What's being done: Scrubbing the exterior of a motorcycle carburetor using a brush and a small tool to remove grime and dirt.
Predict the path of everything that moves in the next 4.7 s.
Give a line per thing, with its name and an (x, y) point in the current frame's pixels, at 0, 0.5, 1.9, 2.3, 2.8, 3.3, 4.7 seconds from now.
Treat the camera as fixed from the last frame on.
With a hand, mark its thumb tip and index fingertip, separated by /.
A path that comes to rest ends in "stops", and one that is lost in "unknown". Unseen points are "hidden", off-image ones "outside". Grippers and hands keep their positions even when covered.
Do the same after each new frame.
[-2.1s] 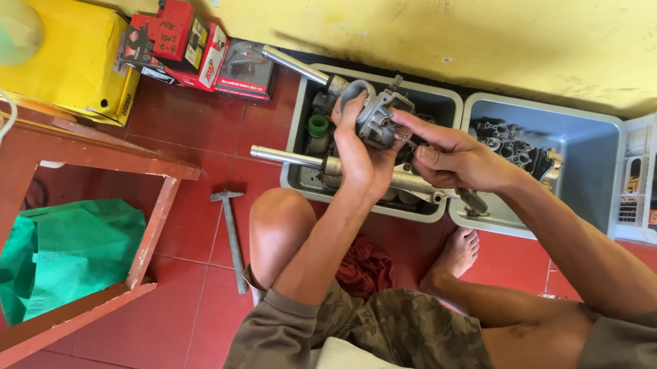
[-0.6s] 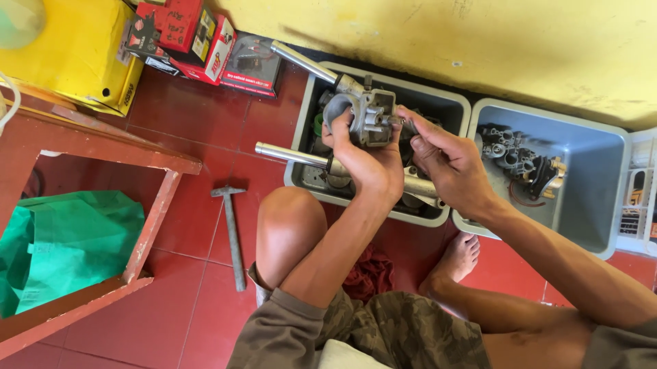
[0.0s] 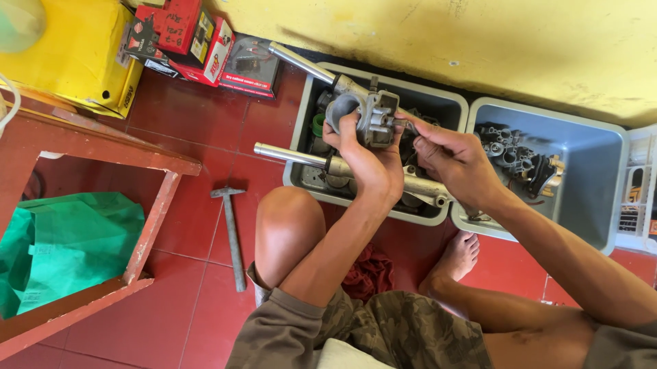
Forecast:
grey metal carburetor: (369, 115) (374, 123) (372, 95) (344, 86) (319, 91) (327, 87) (309, 80)
black-handled screwdriver: (450, 179) (447, 173) (491, 147) (463, 159) (416, 180) (411, 174) (414, 182)
left hand: (352, 107)/(328, 112) (359, 117)/(330, 115) (348, 86)/(386, 71) (301, 69)/(336, 74) (291, 96)/(331, 62) (292, 95)/(335, 61) (273, 84)/(314, 75)
right hand: (418, 138)/(401, 114) (424, 152)/(406, 128) (499, 91)/(475, 112) (461, 156)/(435, 129) (419, 180)/(404, 191) (418, 180)/(402, 189) (415, 180)/(392, 184)

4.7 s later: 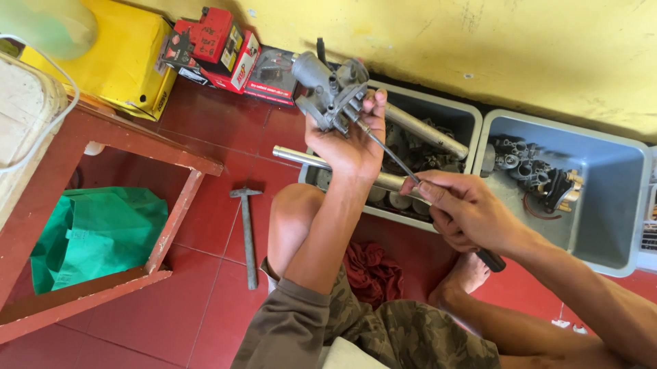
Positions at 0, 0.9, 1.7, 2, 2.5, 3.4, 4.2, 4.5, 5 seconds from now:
grey metal carburetor: (332, 91) (339, 89) (345, 87) (354, 84) (411, 110) (400, 134) (381, 145) (366, 141) (379, 122)
black-handled screwdriver: (427, 191) (432, 191) (436, 187) (444, 184) (486, 139) (476, 143) hidden hidden hidden
left hand: (299, 94)/(337, 87) (334, 100)/(373, 58) (337, 98)/(379, 57) (330, 89)/(360, 84) (396, 117)/(408, 113) (406, 142)/(378, 115) (385, 171)/(386, 134) (374, 161)/(367, 126) (394, 136)/(373, 101)
right hand: (428, 188)/(405, 191) (437, 188)/(408, 177) (435, 183)/(410, 178) (446, 178)/(421, 185) (487, 137)/(470, 149) (457, 151)/(452, 147) (395, 213)/(390, 210) (385, 164)/(384, 160) (382, 155)/(390, 160)

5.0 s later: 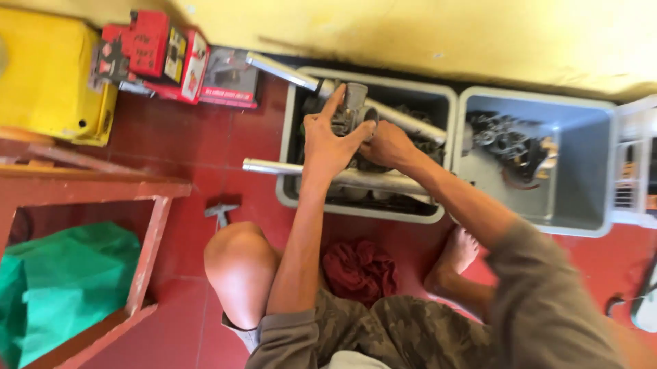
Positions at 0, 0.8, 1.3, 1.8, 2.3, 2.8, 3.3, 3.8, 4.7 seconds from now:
grey metal carburetor: (352, 111) (454, 64) (444, 81) (452, 88) (451, 78) (435, 78) (439, 86) (427, 92) (451, 104)
orange-handled paintbrush: hidden (576, 22) (563, 36) (530, 54) (649, 58) (617, 67) (608, 107) (538, 119) (580, 93)
left hand: (371, 125)/(343, 87) (472, 103)/(448, 18) (449, 118)/(424, 43) (458, 129)/(444, 59) (464, 119)/(431, 37) (440, 115)/(416, 40) (430, 120)/(420, 37) (420, 112)/(403, 51) (447, 151)/(450, 66)
right hand: (361, 140)/(370, 143) (520, 79)/(538, 60) (540, 75)/(525, 66) (505, 100)/(508, 93) (565, 70)/(590, 58) (546, 80)/(561, 76) (544, 122)/(565, 99) (495, 110)/(490, 113) (603, 38)/(536, 90)

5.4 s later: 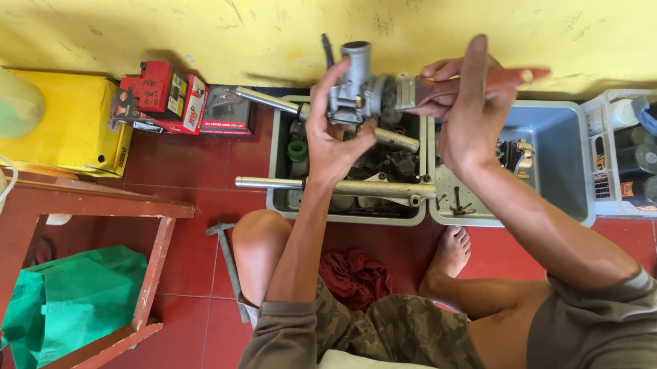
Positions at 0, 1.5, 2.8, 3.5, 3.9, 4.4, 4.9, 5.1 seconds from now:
grey metal carburetor: (356, 90) (359, 97) (361, 102) (368, 104) (364, 102) (369, 105) (378, 104) (374, 102)
orange-handled paintbrush: (457, 87) (464, 81) (413, 128) (458, 97) (432, 119) (436, 104) (442, 97) (456, 96)
left hand: (372, 129)/(345, 66) (389, 131)/(341, 72) (396, 129)/(347, 81) (391, 137)/(348, 87) (389, 131)/(344, 82) (393, 136)/(351, 80) (400, 143)/(361, 77) (395, 141)/(356, 80)
right hand: (480, 45)/(447, 71) (445, 67)/(440, 79) (383, 130)/(394, 132) (431, 97)/(431, 96) (405, 129)/(406, 121) (412, 111)/(408, 94) (416, 96)/(415, 94) (425, 91)/(426, 94)

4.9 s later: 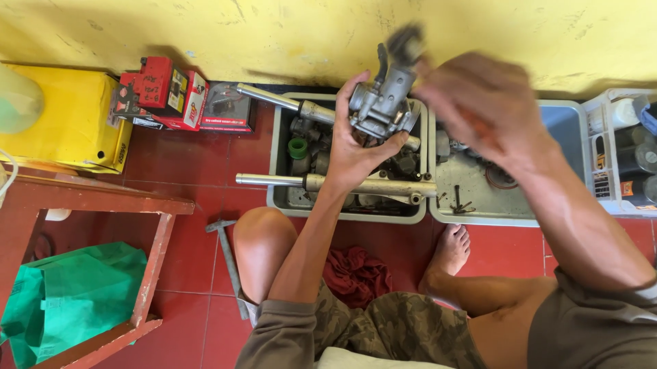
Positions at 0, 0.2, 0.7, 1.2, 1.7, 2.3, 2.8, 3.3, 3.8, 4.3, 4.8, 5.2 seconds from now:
grey metal carburetor: (383, 101) (379, 100) (371, 99) (348, 100) (370, 107) (370, 106) (367, 109) (350, 106) (341, 101) (331, 100) (339, 105) (350, 106)
orange-handled paintbrush: (450, 94) (464, 94) (474, 90) (441, 110) (423, 127) (435, 123) (451, 107) (489, 81) (401, 157) (383, 152) (467, 81) (448, 101)
left hand: (405, 141)/(366, 73) (400, 138)/(361, 76) (358, 125)/(343, 77) (315, 98)/(345, 80) (339, 100)/(370, 99) (364, 113)/(354, 95) (341, 108)/(359, 96) (308, 100)/(344, 95) (308, 95)/(344, 95) (305, 100)/(333, 108) (315, 112)/(355, 91) (323, 109)/(367, 98)
right hand: (423, 93)/(422, 91) (432, 89)/(433, 91) (442, 88)/(441, 76) (423, 99)/(424, 111) (404, 119)/(417, 131) (404, 122)/(432, 141) (424, 99)/(418, 120) (475, 47)/(462, 68) (390, 150)/(393, 155) (372, 146)/(367, 138) (460, 59)/(441, 63) (428, 88)/(416, 93)

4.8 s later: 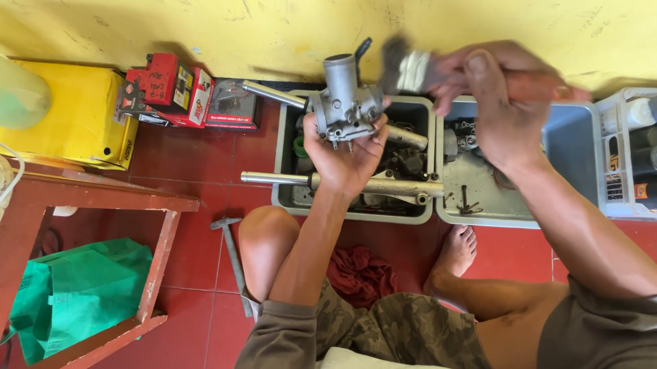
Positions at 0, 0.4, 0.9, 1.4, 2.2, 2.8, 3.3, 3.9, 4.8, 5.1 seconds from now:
grey metal carburetor: (346, 103) (356, 104) (360, 109) (363, 112) (359, 109) (345, 105) (361, 111) (368, 106) (377, 110) (371, 108)
orange-handled paintbrush: (477, 79) (458, 100) (465, 102) (467, 104) (475, 100) (437, 109) (452, 98) (431, 125) (452, 108) (473, 103)
left hand: (321, 109)/(362, 88) (330, 106)/(374, 96) (327, 110)/(381, 104) (328, 110)/(382, 100) (330, 112)/(372, 98) (319, 111)/(360, 101) (334, 115)/(373, 98) (348, 114)/(369, 101) (343, 112)/(355, 88) (337, 111)/(345, 88)
right hand: (471, 57)/(451, 60) (437, 86)/(425, 91) (441, 93)/(433, 98) (443, 96)/(442, 94) (464, 75)/(454, 96) (428, 91)/(418, 92) (425, 89)/(428, 80) (399, 131)/(402, 113) (422, 93)/(437, 126) (444, 94)/(440, 108)

